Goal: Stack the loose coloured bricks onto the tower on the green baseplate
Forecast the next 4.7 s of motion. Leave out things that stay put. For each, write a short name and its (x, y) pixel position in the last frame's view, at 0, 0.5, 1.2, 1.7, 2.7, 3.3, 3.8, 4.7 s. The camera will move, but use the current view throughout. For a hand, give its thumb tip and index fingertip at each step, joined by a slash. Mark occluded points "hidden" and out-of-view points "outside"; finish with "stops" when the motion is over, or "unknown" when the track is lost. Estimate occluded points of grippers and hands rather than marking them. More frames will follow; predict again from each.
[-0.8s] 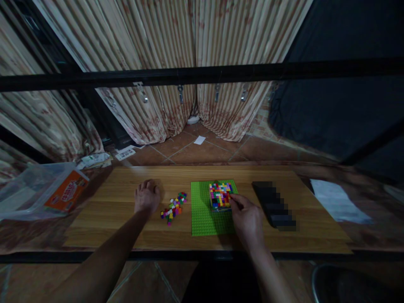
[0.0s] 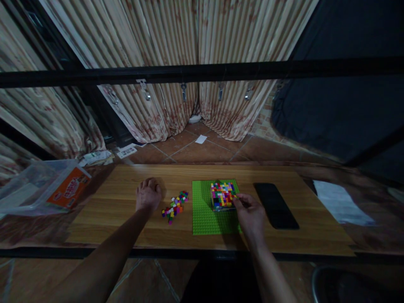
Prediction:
right hand: (234, 197)/(235, 197) (232, 196)/(233, 195) (232, 196)/(227, 179) (228, 198)/(221, 186) (233, 198)/(231, 189) (171, 226)/(172, 230) (175, 220)/(173, 222) (179, 223)/(173, 224)

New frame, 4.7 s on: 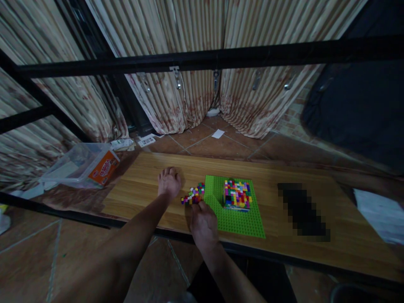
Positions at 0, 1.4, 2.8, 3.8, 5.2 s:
small orange toy brick: (195, 205) (250, 199) (246, 196) stops
right hand: (197, 212)/(191, 212) (253, 202)/(248, 200) (249, 197)/(243, 197) (251, 200)/(247, 197) (248, 197)/(248, 195)

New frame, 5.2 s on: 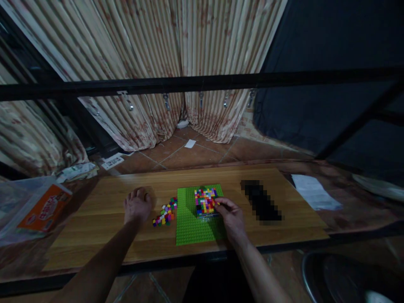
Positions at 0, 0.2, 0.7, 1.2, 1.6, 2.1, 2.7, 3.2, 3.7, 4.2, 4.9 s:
right hand: (215, 204)/(216, 201) (237, 200)/(244, 192) (248, 201)/(268, 196) (250, 200)/(268, 195) (250, 201)/(267, 193) (267, 203)/(266, 194) (292, 206)/(289, 204) (296, 231)/(296, 231) (211, 266)/(204, 266) (181, 240)/(173, 240) (171, 229)/(167, 233)

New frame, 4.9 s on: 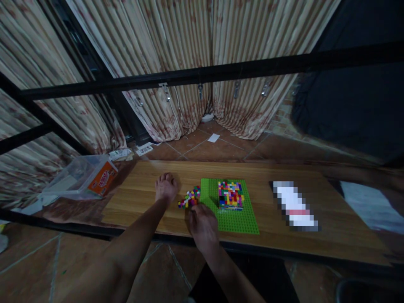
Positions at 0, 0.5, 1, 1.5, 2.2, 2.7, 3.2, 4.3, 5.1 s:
small toy brick: (191, 207) (224, 223) (229, 224) (230, 221) (230, 221) (230, 221) (231, 219) (245, 207) (240, 198)
right hand: (193, 212)/(190, 214) (226, 227)/(221, 225) (230, 229)/(226, 224) (232, 224)/(228, 222) (232, 224)/(228, 220) (231, 225)/(228, 220) (232, 224)/(228, 220) (247, 208)/(244, 205) (243, 200)/(240, 200)

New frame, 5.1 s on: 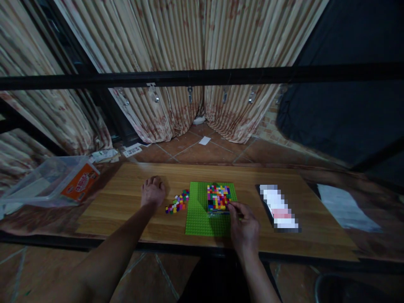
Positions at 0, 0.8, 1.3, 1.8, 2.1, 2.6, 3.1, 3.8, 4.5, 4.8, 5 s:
small red toy brick: hidden hidden hidden hidden hidden hidden (183, 206) (184, 207) (219, 219) (234, 208) (230, 202)
right hand: (231, 205)/(228, 205) (227, 202)/(228, 199) (225, 201)/(228, 199) (230, 200)/(229, 198) (228, 200)/(229, 199) (225, 207)/(223, 202) (184, 209)/(182, 206) (185, 207)/(182, 209) (218, 222)/(217, 220) (235, 210)/(234, 208) (232, 205)/(231, 204)

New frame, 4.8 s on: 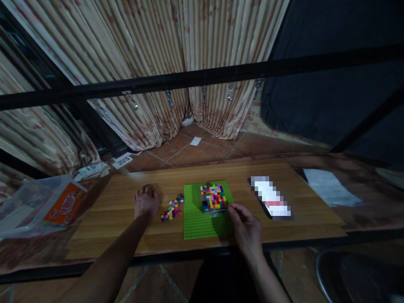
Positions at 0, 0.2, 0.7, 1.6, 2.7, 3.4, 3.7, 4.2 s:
right hand: (229, 207)/(228, 206) (226, 203)/(225, 202) (223, 202)/(224, 200) (223, 201)/(223, 201) (224, 199)/(227, 198) (179, 215)/(176, 217) stops

